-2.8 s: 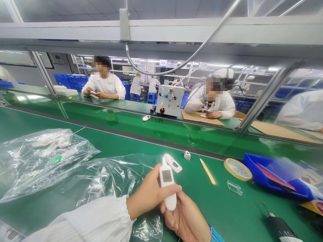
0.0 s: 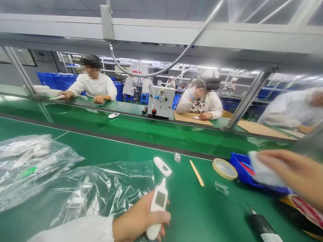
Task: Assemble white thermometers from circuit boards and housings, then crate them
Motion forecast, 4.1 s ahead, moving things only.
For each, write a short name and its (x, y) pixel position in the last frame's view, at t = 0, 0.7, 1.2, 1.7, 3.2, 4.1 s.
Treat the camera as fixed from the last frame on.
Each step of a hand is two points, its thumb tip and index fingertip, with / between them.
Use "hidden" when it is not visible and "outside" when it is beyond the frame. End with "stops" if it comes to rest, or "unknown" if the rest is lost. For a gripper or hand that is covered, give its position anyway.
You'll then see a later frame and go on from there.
white wiping cloth: hidden (167, 221) (212, 203) hidden hidden hidden
small white probe cap: (177, 158) (177, 158) (177, 158) (177, 158) (177, 158) (169, 178)
left hand: (171, 214)/(166, 203) (169, 228)/(167, 205) (168, 234)/(169, 204) (169, 233)/(169, 203) (167, 225)/(168, 203) (168, 226)/(167, 204)

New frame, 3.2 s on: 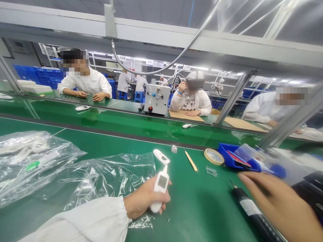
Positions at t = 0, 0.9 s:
small white probe cap: (174, 149) (170, 164)
right hand: (228, 174)/(227, 171) (171, 161)/(165, 157)

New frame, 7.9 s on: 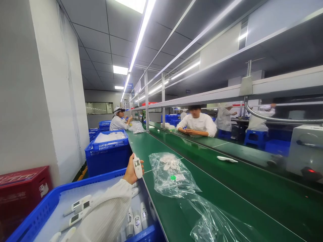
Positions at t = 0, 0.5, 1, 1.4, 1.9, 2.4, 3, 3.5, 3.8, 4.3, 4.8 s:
white digital thermometer: (137, 167) (148, 167) outside hidden hidden hidden hidden hidden hidden outside outside
left hand: (139, 157)/(143, 158) (145, 152)/(154, 163) outside unknown

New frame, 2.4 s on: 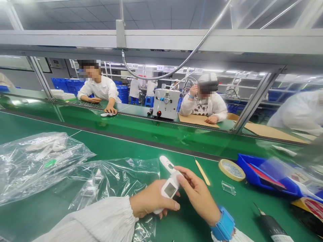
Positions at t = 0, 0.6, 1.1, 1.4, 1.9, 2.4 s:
white digital thermometer: (167, 194) (173, 202) (172, 201) (171, 201) (160, 174) (161, 176)
small white probe cap: (176, 178) (181, 191) (179, 190) (177, 191) (159, 156) (159, 157)
left hand: (181, 209)/(178, 195) (182, 222)/(178, 208) (182, 222)/(177, 204) (184, 224)/(180, 205) (154, 155)/(171, 166) (153, 157)/(173, 167)
right hand: (179, 174)/(174, 168) (179, 174)/(187, 192) (178, 174)/(184, 196) (175, 174)/(181, 196) (167, 183)/(171, 199) (160, 186)/(156, 184)

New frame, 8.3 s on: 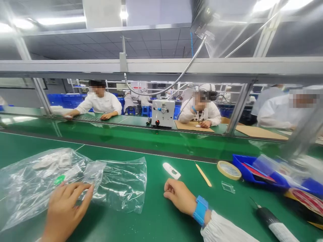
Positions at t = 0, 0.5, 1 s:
right hand: (161, 189)/(163, 190) (146, 166)/(146, 164) (148, 167)/(148, 163)

